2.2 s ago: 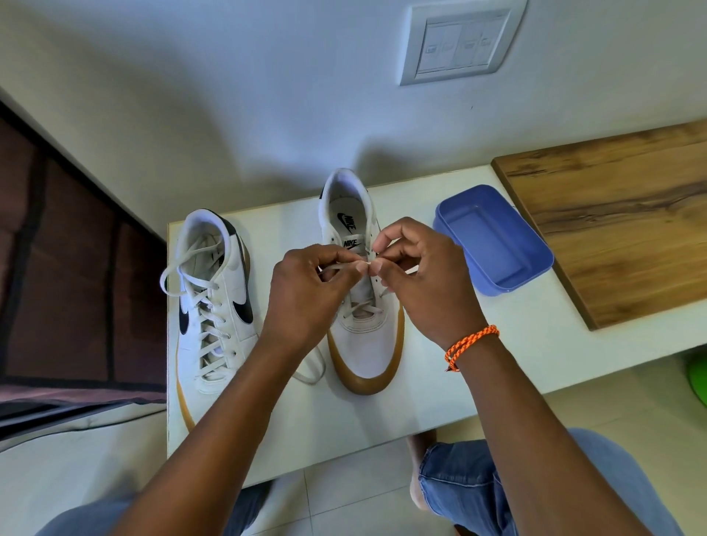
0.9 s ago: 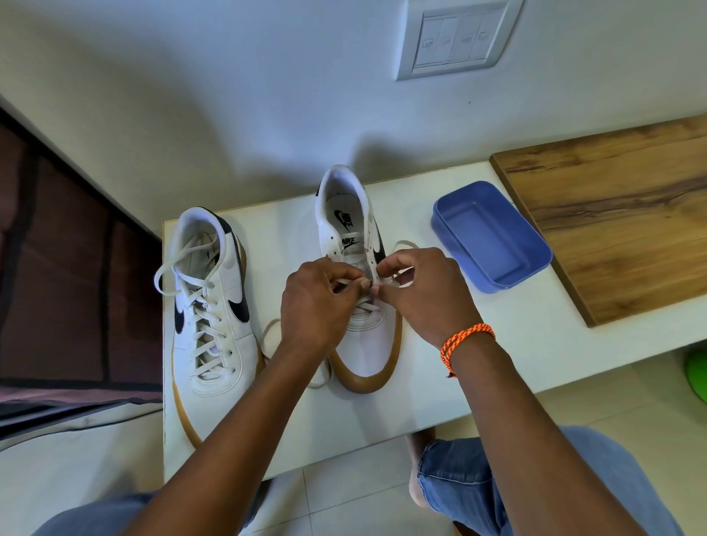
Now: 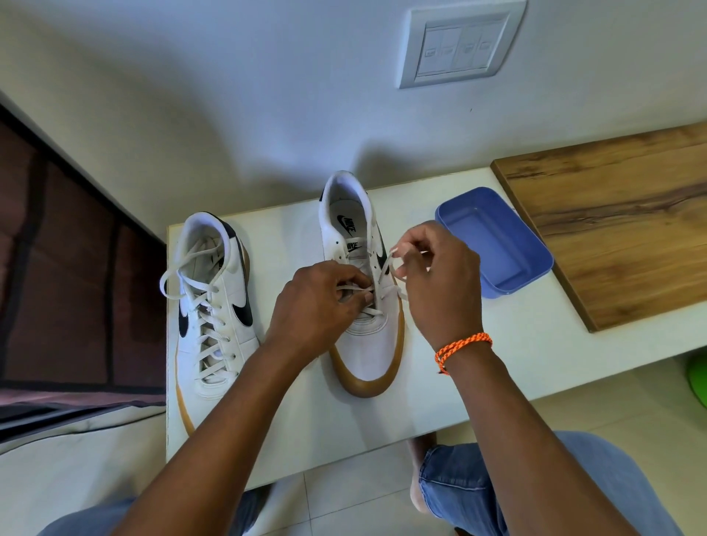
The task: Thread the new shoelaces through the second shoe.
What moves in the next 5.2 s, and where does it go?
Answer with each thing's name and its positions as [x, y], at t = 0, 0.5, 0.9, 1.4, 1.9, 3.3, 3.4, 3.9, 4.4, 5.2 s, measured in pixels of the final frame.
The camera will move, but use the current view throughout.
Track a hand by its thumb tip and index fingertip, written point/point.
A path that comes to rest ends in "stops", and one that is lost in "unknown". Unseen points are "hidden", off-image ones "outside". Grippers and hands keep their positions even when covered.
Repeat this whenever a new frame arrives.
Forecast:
white shoelace: [378, 287] [368, 289] [375, 288] [365, 296] [367, 288] [391, 271] [395, 266] [401, 270] [367, 252] [363, 245]
left hand: [371, 293]/[369, 278] [374, 299]/[367, 283] [377, 307]/[368, 286] [375, 307]/[366, 290] [375, 306]/[366, 289] [377, 308]/[365, 281] [379, 307]/[366, 278] [396, 295]/[392, 285] [330, 240]/[336, 242] [313, 233]/[322, 233]
right hand: [414, 242]/[404, 247] [389, 254]/[398, 251] [399, 250]/[401, 272] [383, 256]/[388, 264] [373, 283]/[382, 288] [437, 204]/[439, 231] [445, 197]/[445, 221] [408, 257]/[428, 229] [409, 247]/[395, 259] [400, 259]/[386, 263]

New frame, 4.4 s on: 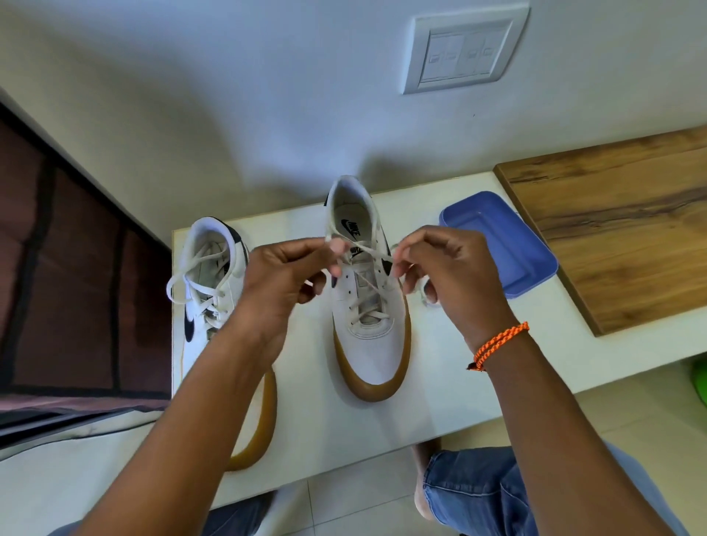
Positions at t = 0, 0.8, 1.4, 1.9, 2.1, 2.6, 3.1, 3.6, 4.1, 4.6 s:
white shoelace: [373, 256] [369, 250] [376, 290] [371, 293] [369, 312] [386, 306] [393, 299] [360, 296] [357, 306] [359, 306]
left hand: [337, 245]/[342, 247] [320, 237]/[328, 237] [326, 243]/[335, 244] [353, 263]/[362, 272] [365, 287]/[376, 298] [377, 289]/[384, 295] [384, 304]/[388, 300] [336, 279]/[333, 283] [350, 292]/[345, 294] [347, 293]/[344, 295]
right hand: [415, 251]/[401, 263] [405, 263]/[392, 268] [420, 313]/[427, 338] [373, 241]/[365, 256] [356, 254]/[354, 254] [366, 268]/[357, 254] [368, 264]/[363, 259] [365, 288]/[369, 287] [360, 290]/[366, 295] [361, 308]/[357, 300]

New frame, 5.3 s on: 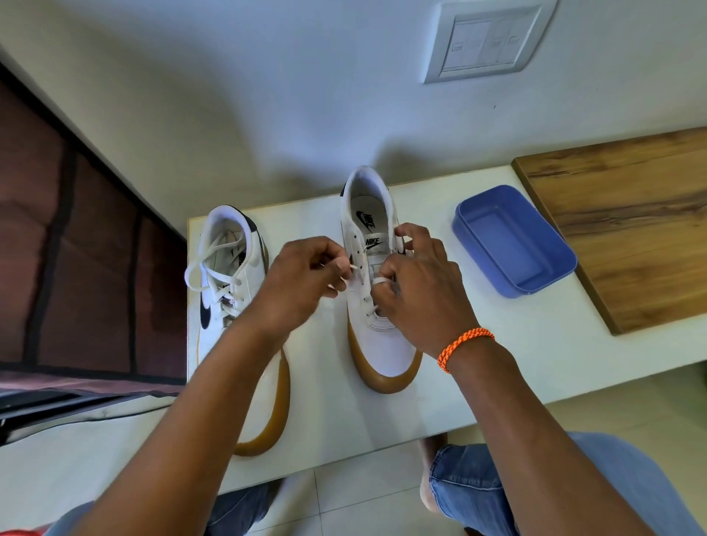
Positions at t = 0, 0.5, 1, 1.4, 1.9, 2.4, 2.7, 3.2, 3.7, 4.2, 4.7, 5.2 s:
white shoelace: [373, 283] [375, 282] [371, 282] [356, 255] [375, 283] [356, 264] [374, 285] [375, 287] [345, 259] [373, 289] [362, 282] [389, 250]
left hand: [342, 261]/[347, 270] [367, 247]/[356, 262] [368, 278]/[356, 285] [334, 225]/[331, 236] [369, 278]/[355, 286] [336, 225]/[338, 238] [361, 266]/[347, 265] [357, 261]/[360, 280] [317, 216]/[321, 235] [361, 271]/[352, 282] [367, 249]/[364, 266] [328, 216]/[358, 239]
right hand: [377, 279]/[383, 283] [375, 280]/[379, 283] [376, 282]/[380, 284] [373, 283]/[382, 285] [374, 282]/[380, 284] [374, 284]/[381, 288] [373, 290]/[381, 286] [373, 293]/[381, 287] [373, 297]/[384, 288] [371, 296]/[380, 282] [354, 273]/[365, 258] [441, 206]/[434, 206]

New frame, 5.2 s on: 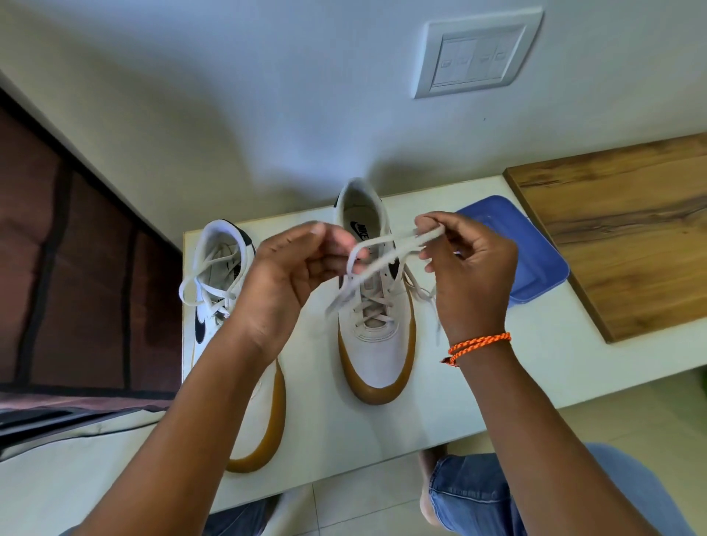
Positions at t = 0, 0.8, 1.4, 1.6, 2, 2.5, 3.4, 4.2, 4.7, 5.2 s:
white shoelace: [381, 263] [376, 274] [371, 290] [372, 292] [378, 292] [377, 292] [381, 284] [379, 287] [395, 275] [382, 285]
left hand: [320, 231]/[351, 253] [344, 260]/[363, 232] [361, 258]/[375, 254] [373, 263]/[371, 258] [367, 265]/[354, 269] [371, 264]/[360, 262] [379, 283]/[376, 271] [381, 285]/[362, 268] stops
right hand: [431, 219]/[426, 219] [388, 247]/[382, 245] [385, 259]/[379, 252] [388, 255]/[387, 252] [395, 265]/[388, 259] [401, 273]/[394, 265] [414, 241]/[409, 248] [398, 264]/[402, 280] [446, 218]/[439, 235] [392, 262]/[397, 267]

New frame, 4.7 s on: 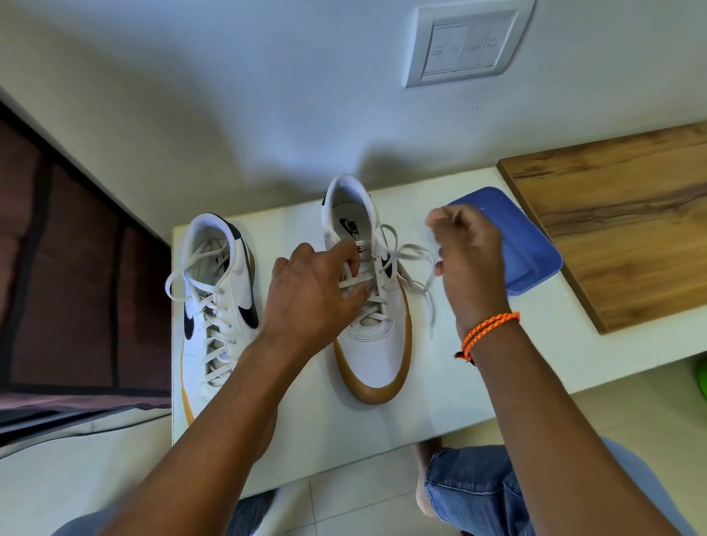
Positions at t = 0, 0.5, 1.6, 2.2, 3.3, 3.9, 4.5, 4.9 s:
white shoelace: [387, 267] [374, 278] [415, 263] [388, 270] [350, 266] [342, 265] [382, 291] [349, 285]
left hand: [372, 280]/[353, 258] [374, 283]/[355, 261] [389, 291]/[379, 269] [377, 286]/[368, 282] [233, 187]/[258, 202] [363, 287]/[380, 322] [397, 324]/[405, 332] [325, 274]/[324, 277]
right hand: [438, 209]/[431, 227] [384, 255]/[390, 260] [436, 197]/[434, 207] [439, 209]/[441, 215] [411, 291]/[411, 313] [348, 261]/[345, 280] [381, 237]/[373, 244] [357, 267]/[359, 264]

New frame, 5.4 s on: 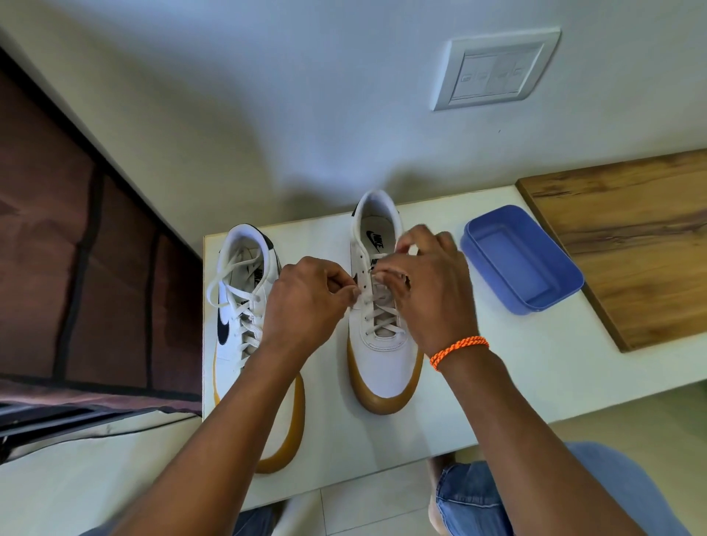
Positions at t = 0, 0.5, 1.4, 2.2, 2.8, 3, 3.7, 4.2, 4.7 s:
white shoelace: [379, 294] [380, 294] [374, 305] [383, 294] [383, 293] [369, 280] [381, 296] [380, 269] [382, 269]
left hand: [356, 286]/[356, 292] [352, 285]/[353, 290] [362, 280]/[355, 287] [362, 269]/[361, 281] [361, 270]/[357, 283] [335, 229]/[342, 249] [356, 258]/[348, 288] [360, 244]/[383, 288] [305, 232]/[328, 243]
right hand: [380, 274]/[382, 270] [385, 271]/[387, 264] [373, 290]/[370, 289] [378, 297]/[382, 292] [378, 298]/[382, 288] [376, 298]/[381, 287] [379, 303]/[382, 282] [427, 228]/[422, 223] [448, 234]/[444, 237]

